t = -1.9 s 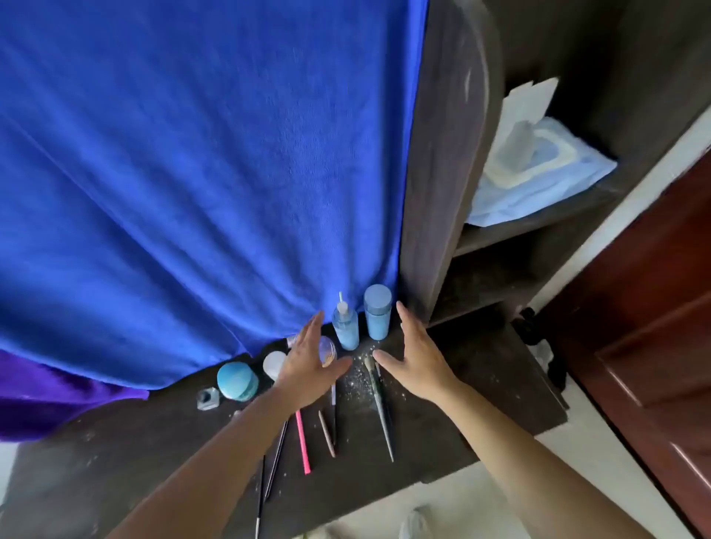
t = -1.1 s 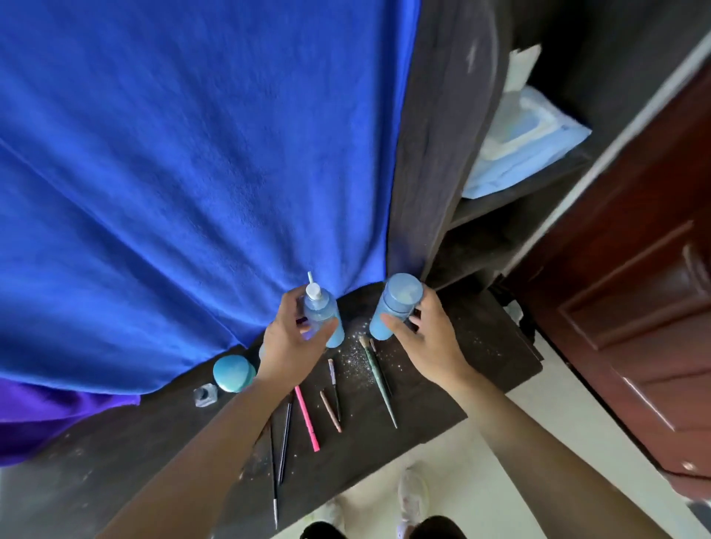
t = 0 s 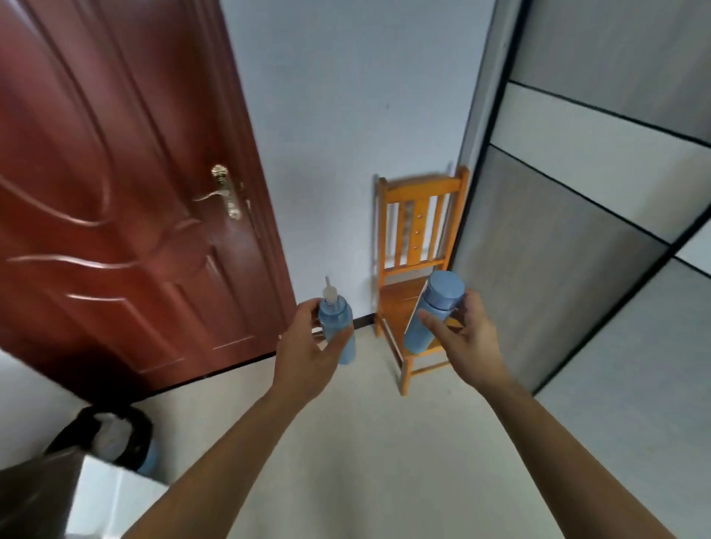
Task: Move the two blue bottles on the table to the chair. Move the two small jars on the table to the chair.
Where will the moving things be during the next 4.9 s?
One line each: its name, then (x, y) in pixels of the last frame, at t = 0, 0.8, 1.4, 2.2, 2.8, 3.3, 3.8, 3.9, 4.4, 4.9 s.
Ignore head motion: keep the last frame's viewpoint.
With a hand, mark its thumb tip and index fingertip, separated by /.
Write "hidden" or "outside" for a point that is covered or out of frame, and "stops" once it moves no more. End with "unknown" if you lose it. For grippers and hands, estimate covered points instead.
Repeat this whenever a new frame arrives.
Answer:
blue pump bottle: (337, 323) (414, 212) (402, 263) (394, 285) stops
blue bottle with round cap: (433, 310) (471, 210) (438, 251) (412, 280) stops
left hand: (349, 329)/(331, 303) (423, 210)/(408, 199) (409, 259)/(398, 254) (402, 280)/(387, 269) (349, 189)/(324, 174) (260, 372)/(173, 401) unknown
right hand: (423, 313)/(442, 290) (464, 207)/(478, 198) (432, 252)/(439, 244) (410, 277)/(417, 263) (381, 173)/(379, 150) (262, 268)/(229, 218) outside outside outside outside

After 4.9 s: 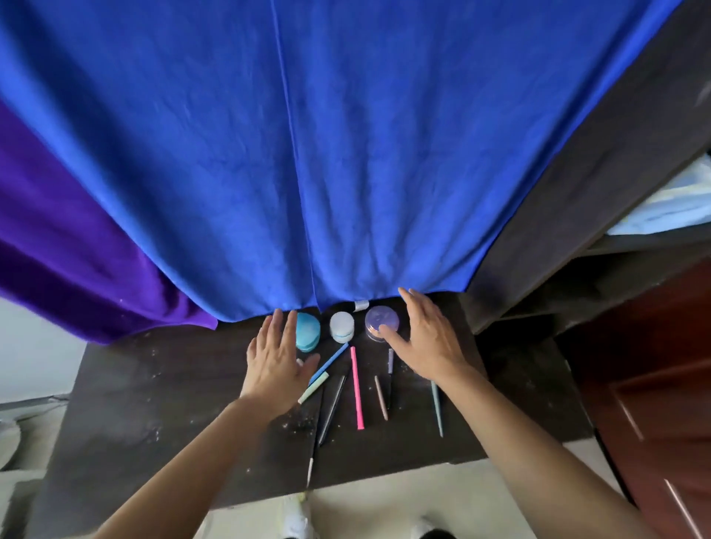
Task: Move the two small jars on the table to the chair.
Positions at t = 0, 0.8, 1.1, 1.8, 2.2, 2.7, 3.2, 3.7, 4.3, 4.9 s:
teal jar: (306, 331) (304, 333) (322, 302) outside hidden hidden hidden outside outside outside
jar with rose-gold lid: (381, 322) (389, 320) (423, 305) outside hidden hidden hidden hidden hidden hidden
left hand: (317, 351)/(289, 308) (317, 350)/(296, 314) (341, 320)/(317, 278) outside unknown
right hand: (381, 327)/(403, 290) (377, 337)/(397, 304) (404, 317)/(431, 281) outside unknown

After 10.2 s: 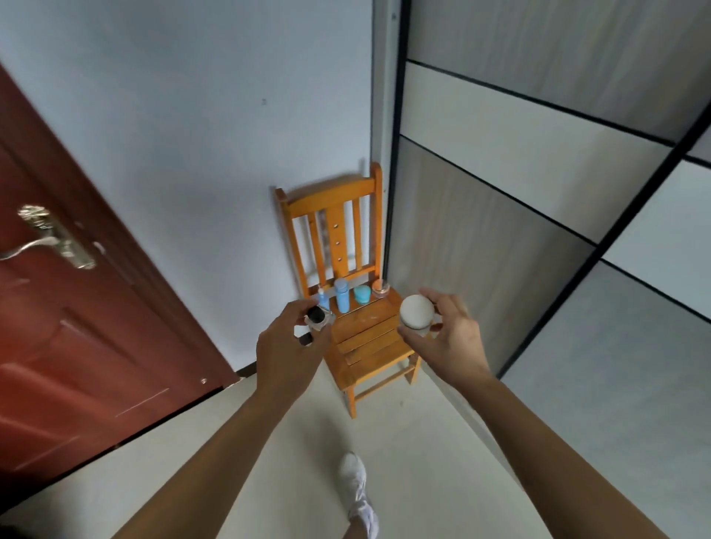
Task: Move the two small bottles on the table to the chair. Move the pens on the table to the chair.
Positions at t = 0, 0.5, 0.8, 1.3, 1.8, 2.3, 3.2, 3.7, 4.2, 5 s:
small square glass bottle with black cap: (317, 317) (327, 247) (331, 288) (337, 323) stops
small white bottle: (417, 313) (390, 236) (372, 275) (357, 316) stops
left hand: (333, 328)/(322, 308) (337, 248)/(326, 241) (336, 286)/(326, 282) (342, 321)/(334, 317) (337, 316)/(321, 311) (252, 259)/(218, 249) unknown
right hand: (397, 331)/(418, 293) (379, 248)/(392, 227) (364, 280)/(372, 266) (353, 323)/(355, 307) (359, 309)/(364, 290) (288, 234)/(288, 205) unknown

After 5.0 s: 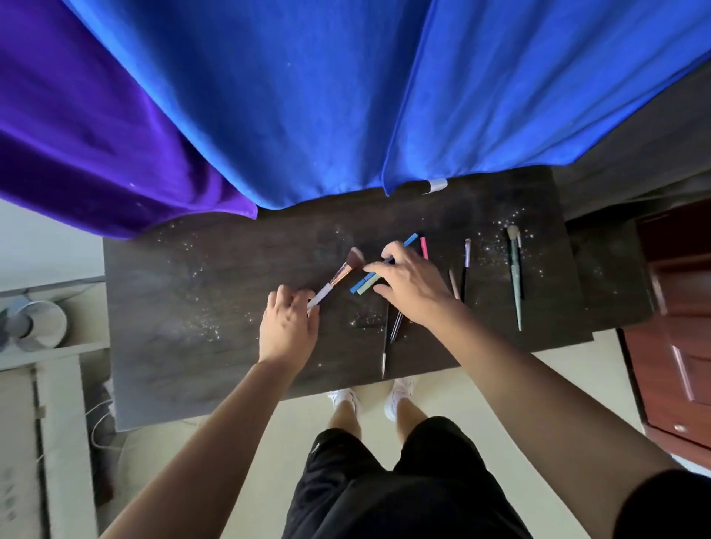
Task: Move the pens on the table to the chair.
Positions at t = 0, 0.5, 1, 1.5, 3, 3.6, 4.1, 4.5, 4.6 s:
white-handled makeup brush: (331, 284) (325, 268) (342, 233) (546, 238) outside outside outside outside outside
blue pen and pale green stick: (374, 273) (369, 272) (423, 212) (643, 319) outside outside outside outside outside
left hand: (311, 313)/(308, 302) (309, 298)/(308, 290) (326, 259)/(325, 254) (513, 251)/(519, 247) outside outside outside outside outside
right hand: (377, 288)/(368, 265) (372, 275)/(373, 265) (421, 226)/(423, 211) (631, 327)/(639, 315) outside outside outside outside outside

